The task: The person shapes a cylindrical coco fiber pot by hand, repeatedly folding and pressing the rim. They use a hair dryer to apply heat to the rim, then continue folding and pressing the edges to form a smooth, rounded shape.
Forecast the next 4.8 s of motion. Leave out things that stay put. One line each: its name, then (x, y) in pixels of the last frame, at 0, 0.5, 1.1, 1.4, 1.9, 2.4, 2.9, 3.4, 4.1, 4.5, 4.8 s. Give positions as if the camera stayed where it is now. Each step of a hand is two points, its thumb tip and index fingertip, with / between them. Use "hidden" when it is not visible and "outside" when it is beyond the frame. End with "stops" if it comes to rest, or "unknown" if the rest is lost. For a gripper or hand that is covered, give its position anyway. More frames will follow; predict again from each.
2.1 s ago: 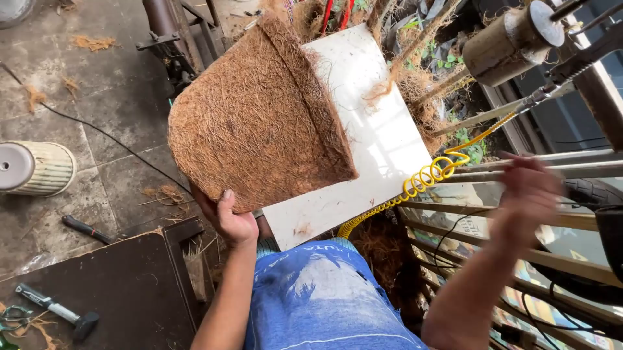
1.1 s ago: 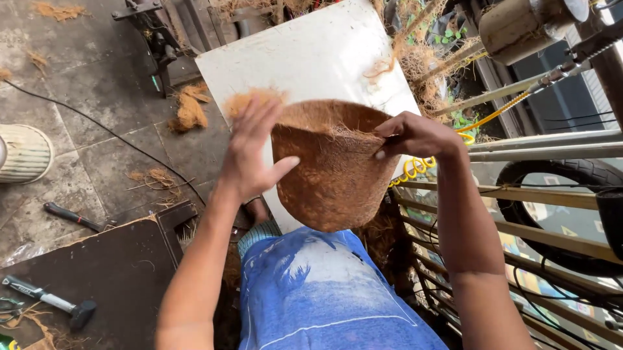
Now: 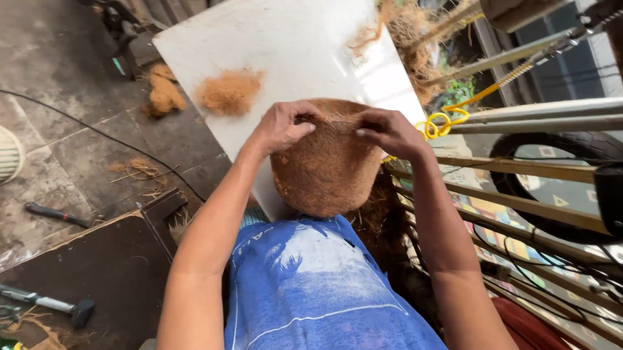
brown coco fiber pot: (326, 160) (330, 161) (327, 161) (329, 160) (329, 160) (330, 162) (330, 160) (340, 153) (353, 149) (351, 151) (341, 146)
black hair dryer: (610, 199) (610, 199) (610, 199) (610, 199) (610, 199) (610, 199) (610, 199) (621, 204) outside outside outside
left hand: (311, 126)/(322, 117) (324, 120)/(332, 115) (316, 107)/(309, 126) (327, 117)/(323, 129) (324, 120)/(326, 126) (330, 117)/(321, 131) (337, 124)/(330, 136) (323, 145)/(330, 127) (333, 153)/(343, 130) (335, 154)/(344, 134) (329, 149)/(343, 125)
right hand: (358, 136)/(351, 128) (333, 101)/(329, 110) (332, 121)/(327, 124) (338, 107)/(331, 115) (350, 117)/(351, 128) (349, 124)/(345, 127) (368, 106)/(363, 118) outside outside unknown

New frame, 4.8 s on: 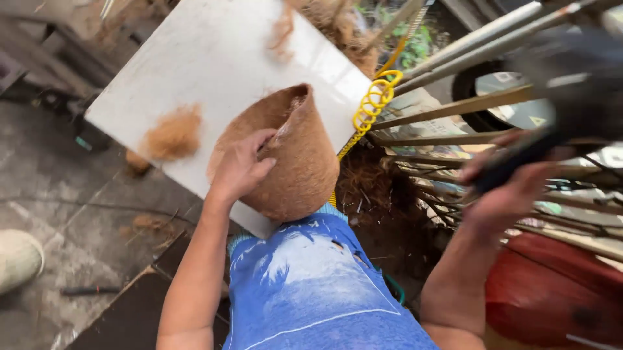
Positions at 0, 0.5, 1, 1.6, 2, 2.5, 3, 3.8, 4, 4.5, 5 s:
brown coco fiber pot: (282, 156) (273, 164) (273, 166) (273, 171) (270, 169) (271, 166) (269, 167) (268, 167) (268, 166) (262, 168) (270, 165)
black hair dryer: (569, 92) (320, 134) (313, 134) (320, 130) (319, 127) (314, 127) (311, 130) (307, 132) (313, 125) (297, 140) (300, 128)
left hand: (270, 163)/(278, 135) (259, 161)/(257, 132) (251, 136)/(258, 142) (262, 142)/(269, 141) (247, 134)/(260, 133) (245, 132)/(258, 136) (243, 128)/(258, 137) (241, 127)/(257, 138) (238, 129)/(255, 135) (233, 176)/(233, 153) (257, 161)/(244, 135)
right hand: (537, 163)/(515, 144) (351, 172)/(334, 166) (348, 169)/(330, 165) (357, 167)/(335, 165) (357, 162)/(336, 162) (352, 160)/(332, 163) (348, 165)/(328, 164) (344, 166)/(324, 166) (348, 160)/(328, 160) (333, 171)/(319, 169) (336, 163)/(321, 161)

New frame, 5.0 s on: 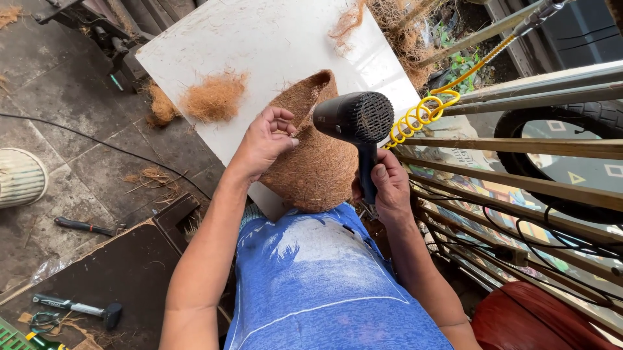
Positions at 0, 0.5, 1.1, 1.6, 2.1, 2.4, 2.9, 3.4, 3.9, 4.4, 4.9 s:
brown coco fiber pot: (308, 151) (313, 149) (313, 148) (312, 148) (313, 147) (314, 148) (310, 149) (312, 148) (317, 150) (318, 139) (339, 144)
black hair dryer: (358, 122) (368, 120) (368, 121) (363, 123) (369, 117) (371, 115) (357, 125) (365, 114) (380, 108) (607, 140) outside
left hand: (296, 144)/(290, 114) (296, 145)/(296, 114) (293, 145)/(295, 113) (292, 145)/(295, 114) (292, 144)/(294, 114) (292, 145)/(294, 114) (285, 127)/(293, 114) (288, 130)/(293, 116) (289, 131)/(294, 118) (287, 111)/(293, 103) (315, 135)/(324, 113)
right hand: (380, 167)/(363, 160) (386, 164)/(368, 156) (387, 164)/(367, 157) (384, 165)/(365, 158) (388, 162)/(369, 155) (389, 160)/(370, 154) (379, 167)/(361, 164) (387, 158)/(367, 155) (400, 151)/(379, 145) (540, 200)/(531, 165) outside

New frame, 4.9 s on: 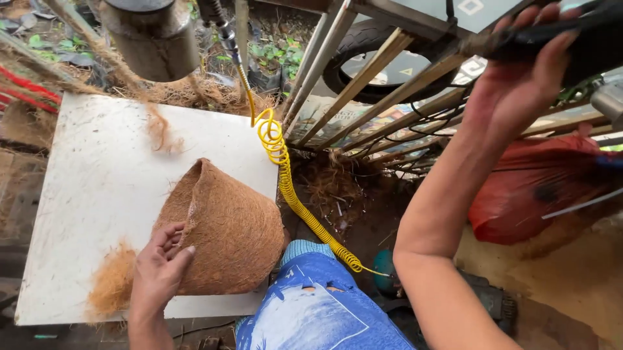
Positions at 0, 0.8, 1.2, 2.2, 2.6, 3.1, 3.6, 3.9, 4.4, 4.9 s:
brown coco fiber pot: (220, 230) (215, 224) (206, 250) (211, 272) (213, 259) (216, 259) (217, 259) (222, 253) stops
black hair dryer: (579, 41) (572, 20) (394, 70) stops
left hand: (191, 248)/(185, 223) (211, 256)/(216, 229) (199, 268)/(207, 245) (181, 272)/(186, 257) (190, 252)/(191, 245) (197, 243)/(198, 233) (196, 251)/(190, 243) (202, 247)/(201, 241) (199, 245)/(200, 236) (208, 240)/(207, 231)
right hand: (562, 39)/(567, 14) outside (457, 43)/(445, 30) (202, 235)/(210, 235) (206, 215)/(214, 220) (206, 231)/(203, 233) (215, 232)/(215, 232) (196, 220)/(209, 219) (223, 226)/(217, 223) (202, 225)/(214, 229)

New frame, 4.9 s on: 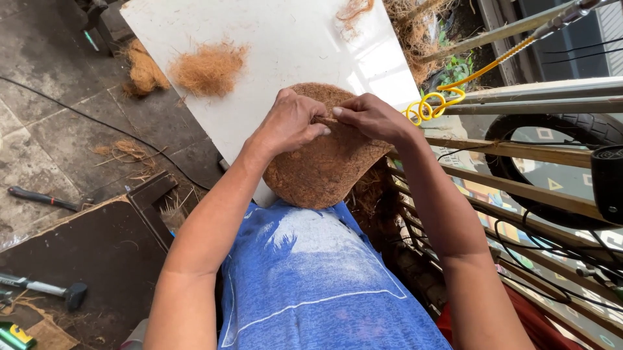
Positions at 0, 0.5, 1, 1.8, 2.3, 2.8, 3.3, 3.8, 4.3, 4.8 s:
brown coco fiber pot: (319, 149) (318, 149) (323, 148) (327, 153) (332, 148) (327, 145) stops
left hand: (327, 127)/(332, 120) (319, 125)/(323, 109) (320, 157)/(283, 95) (333, 154)/(296, 103) (322, 151)/(293, 101) (313, 143)/(284, 99) (349, 135)/(345, 121) (344, 131)/(342, 135) (343, 128)/(342, 134) (329, 137)/(338, 118)
right hand: (336, 112)/(333, 124) (340, 127)/(330, 124) (340, 131)/(334, 132) (321, 130)/(326, 134) (381, 106)/(368, 120) (378, 133)/(370, 137) (368, 132)/(360, 138) (372, 138)/(367, 148) (375, 131)/(365, 135) (355, 135)/(353, 125)

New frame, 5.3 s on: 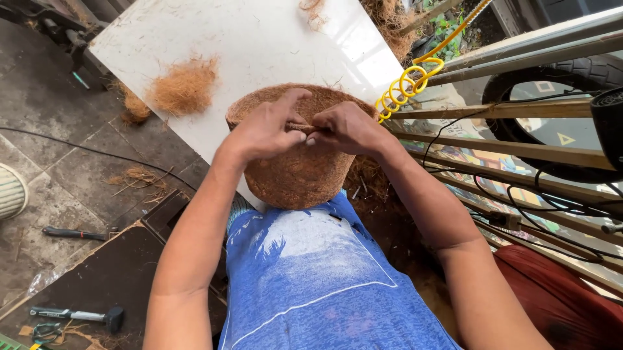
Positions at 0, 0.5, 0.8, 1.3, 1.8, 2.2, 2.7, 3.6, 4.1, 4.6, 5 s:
brown coco fiber pot: (300, 149) (297, 147) (296, 145) (293, 142) (291, 143) (283, 137) (289, 120) (290, 116) (284, 128) stops
left hand: (304, 133)/(307, 96) (297, 126)/(310, 98) (291, 120)/(302, 92) (276, 109)/(284, 84) (284, 112)/(288, 117) (265, 94)/(266, 104) (248, 128)/(256, 126) (280, 125)/(286, 127) (291, 129)/(304, 126) (295, 130)/(308, 126) (276, 125)/(289, 122)
right hand: (313, 136)/(321, 140) (349, 104)/(344, 121) (344, 122)/(340, 128) (326, 111)/(325, 114) (309, 111)/(315, 116) (288, 101)/(288, 73) (301, 128)/(306, 99) (355, 93)/(344, 77) (332, 129)/(334, 131) (323, 129)/(329, 127) (363, 108)/(343, 100)

